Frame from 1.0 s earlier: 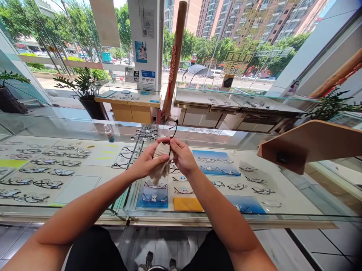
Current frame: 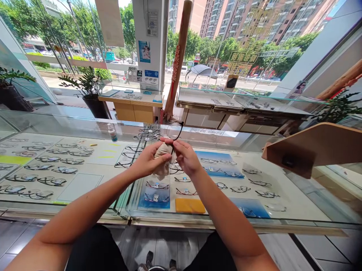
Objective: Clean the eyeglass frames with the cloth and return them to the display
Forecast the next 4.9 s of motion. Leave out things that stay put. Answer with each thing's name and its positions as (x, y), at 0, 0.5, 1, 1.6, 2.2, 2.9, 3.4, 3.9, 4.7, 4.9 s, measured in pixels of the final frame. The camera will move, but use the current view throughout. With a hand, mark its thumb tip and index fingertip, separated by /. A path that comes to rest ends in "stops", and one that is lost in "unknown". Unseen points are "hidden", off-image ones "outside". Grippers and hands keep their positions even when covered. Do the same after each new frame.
black browline eyeglasses: (176, 139) (177, 140) (175, 141) (187, 133) (177, 134) (167, 133) (174, 98) (171, 94) (173, 88) (174, 87)
beige cleaning cloth: (162, 160) (163, 162) (162, 165) (149, 147) hidden hidden (129, 106) (129, 102) (130, 101) (132, 101)
left hand: (172, 154)/(172, 149) (169, 150)/(172, 151) (170, 150)/(167, 152) (148, 133)/(151, 128) (165, 148)/(154, 123) (172, 146)/(165, 117) (167, 113)/(143, 81) (165, 103)/(142, 84) (165, 104)/(145, 70) (162, 101)/(144, 74)
right hand: (172, 141)/(165, 142) (172, 142)/(166, 144) (170, 145)/(173, 147) (186, 133)/(185, 134) (177, 140)/(177, 142) (178, 141)/(183, 143) (188, 123)/(203, 86) (188, 108)/(202, 83) (190, 105)/(208, 79) (192, 105)/(208, 78)

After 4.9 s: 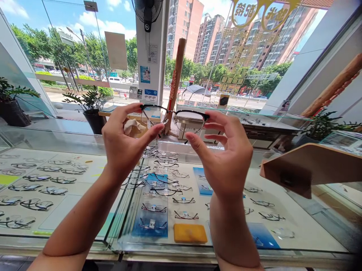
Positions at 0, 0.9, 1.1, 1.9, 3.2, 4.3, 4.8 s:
left hand: (161, 127)/(146, 105) (161, 130)/(145, 107) (161, 127)/(145, 110) (165, 127)/(143, 114) (166, 129)/(146, 117) (167, 129)/(145, 119) (165, 130)/(144, 111)

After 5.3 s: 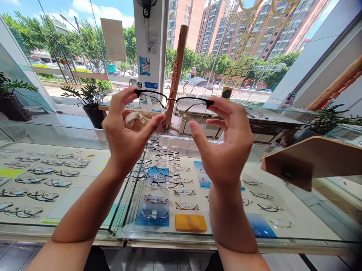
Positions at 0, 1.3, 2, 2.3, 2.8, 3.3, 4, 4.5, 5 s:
black browline eyeglasses: (173, 103) (173, 107) (171, 109) (170, 110) stops
beige cleaning cloth: (136, 120) (139, 125) (144, 133) (144, 134) (144, 130) (145, 128) (151, 137) (145, 127) (146, 129)
left hand: (166, 120)/(141, 90) (168, 127)/(140, 91) (164, 119)/(139, 100) (164, 118)/(137, 103) (172, 124)/(139, 95) (168, 121)/(143, 98) (165, 120)/(146, 99) (174, 130)/(142, 99) (169, 122)/(144, 99)
right hand: (194, 124)/(206, 99) (216, 113)/(215, 106) (207, 109)/(201, 109) (204, 109)/(198, 110) (206, 109)/(202, 108) (207, 108)/(202, 107) (209, 108)/(202, 105) (205, 108)/(200, 107) (207, 107)/(200, 107)

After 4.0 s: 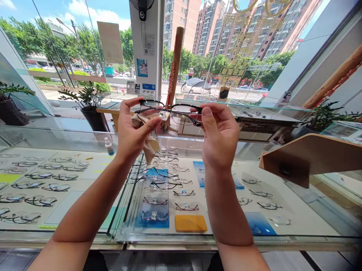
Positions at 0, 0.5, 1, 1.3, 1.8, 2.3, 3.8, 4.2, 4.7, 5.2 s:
black browline eyeglasses: (169, 111) (170, 113) (169, 113) (169, 112) (169, 112) (168, 113) (173, 126) (175, 121) (166, 118) (161, 118)
beige cleaning cloth: (148, 139) (141, 128) (142, 130) (142, 130) (147, 139) (148, 140) (149, 130) (147, 128) (144, 149) (137, 147)
left hand: (161, 121)/(142, 101) (170, 130)/(138, 100) (165, 123)/(140, 101) (165, 123)/(139, 103) (162, 123)/(143, 102) (161, 122)/(142, 102) (172, 140)/(160, 111) (171, 133)/(157, 101) (169, 124)/(164, 129) (162, 124)/(157, 126)
right hand: (204, 108)/(198, 105) (201, 108)/(196, 107) (202, 108)/(196, 107) (202, 108)/(197, 108) (205, 107)/(198, 103) (203, 107)/(196, 105) (177, 127)/(178, 130) (180, 124)/(178, 127) (170, 125)/(162, 126) (164, 130)/(158, 132)

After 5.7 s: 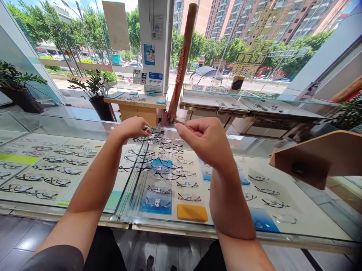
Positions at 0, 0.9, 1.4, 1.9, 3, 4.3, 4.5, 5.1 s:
beige cleaning cloth: (145, 129) (121, 140) (126, 140) (130, 142) (142, 141) (147, 132) (147, 133) (148, 137)
thin metal-frame eyeglasses: hidden hidden hidden hidden (169, 117) (172, 107) (172, 106) (172, 112)
left hand: (147, 136)/(147, 136) (142, 148)/(143, 145) (148, 139)/(146, 138) (147, 139)/(147, 138) (170, 122)/(160, 122) (169, 111)/(162, 116) (168, 112)/(163, 117) (172, 113)/(165, 118)
right hand: (179, 127)/(204, 138) (186, 135)/(202, 137) (185, 135)/(201, 139) (184, 136)/(199, 139) (169, 120)/(175, 127) (198, 105)/(198, 112) (201, 103)/(205, 95) (187, 114)/(194, 87)

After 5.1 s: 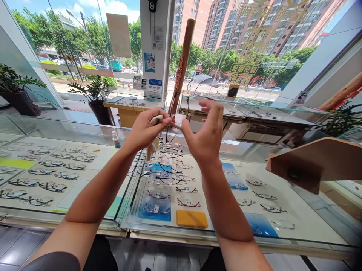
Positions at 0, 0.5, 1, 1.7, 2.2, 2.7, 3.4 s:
beige cleaning cloth: (152, 142) (151, 140) (153, 143) (151, 188) (161, 201) stops
thin metal-frame eyeglasses: (174, 118) (168, 112) (176, 117) (192, 138) (195, 140) (198, 140) (181, 145)
small spray bottle: (116, 139) (116, 139) (116, 139) (116, 139) (116, 139) (115, 137) (142, 139)
left hand: (175, 119)/(167, 124) (171, 113)/(162, 118) (173, 120)/(169, 124) (175, 171)/(169, 173) (185, 186)/(177, 184) (123, 140)/(111, 135) (134, 120)/(145, 142)
right hand: (188, 121)/(195, 96) (193, 133)/(184, 120) (164, 134)/(164, 123) (186, 139)/(183, 134) (187, 142)/(184, 142) (191, 141)/(186, 142) (182, 144)/(176, 146)

